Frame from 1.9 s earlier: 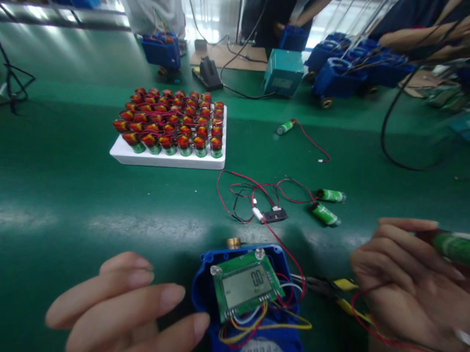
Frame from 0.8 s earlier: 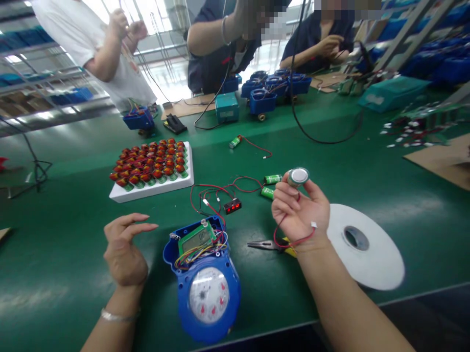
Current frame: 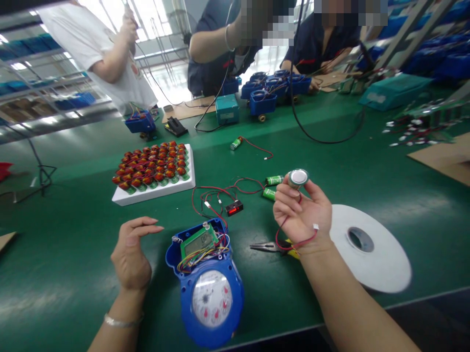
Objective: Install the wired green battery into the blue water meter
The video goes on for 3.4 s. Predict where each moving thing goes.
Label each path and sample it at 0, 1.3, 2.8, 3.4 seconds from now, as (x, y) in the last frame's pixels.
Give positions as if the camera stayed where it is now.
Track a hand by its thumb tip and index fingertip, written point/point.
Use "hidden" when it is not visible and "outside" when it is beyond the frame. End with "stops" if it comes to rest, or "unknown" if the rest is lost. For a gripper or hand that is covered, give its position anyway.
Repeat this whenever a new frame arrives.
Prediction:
wired green battery: (297, 178) (294, 178) (243, 174) (243, 174)
left hand: (130, 236)/(158, 231) (137, 231)/(161, 229) (212, 189)/(212, 198) (196, 172)/(198, 179)
right hand: (302, 180)/(298, 180) (299, 177)/(296, 180) (216, 194)/(217, 191) (201, 190)/(202, 203)

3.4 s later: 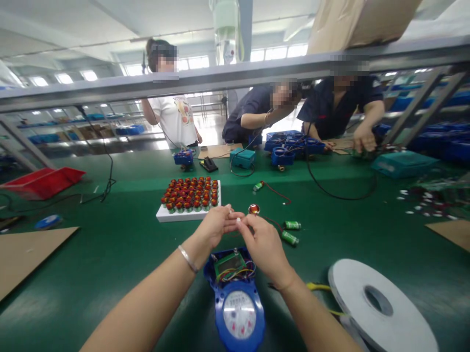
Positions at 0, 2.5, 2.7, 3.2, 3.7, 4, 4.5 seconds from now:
wired green battery: (254, 210) (279, 245) (228, 244) (215, 263) (212, 267) (214, 269) (207, 270)
blue water meter: (236, 301) (236, 301) (233, 304) (233, 306) (231, 308) stops
left hand: (232, 207)/(235, 214) (193, 284)/(189, 262) (216, 288)/(200, 258) (213, 291)/(209, 262) stops
right hand: (239, 222)/(238, 232) (282, 261)/(280, 235) (229, 245)/(224, 232) (220, 265)/(208, 259) (217, 271)/(210, 267) (218, 275)/(212, 268) (211, 272)/(211, 270)

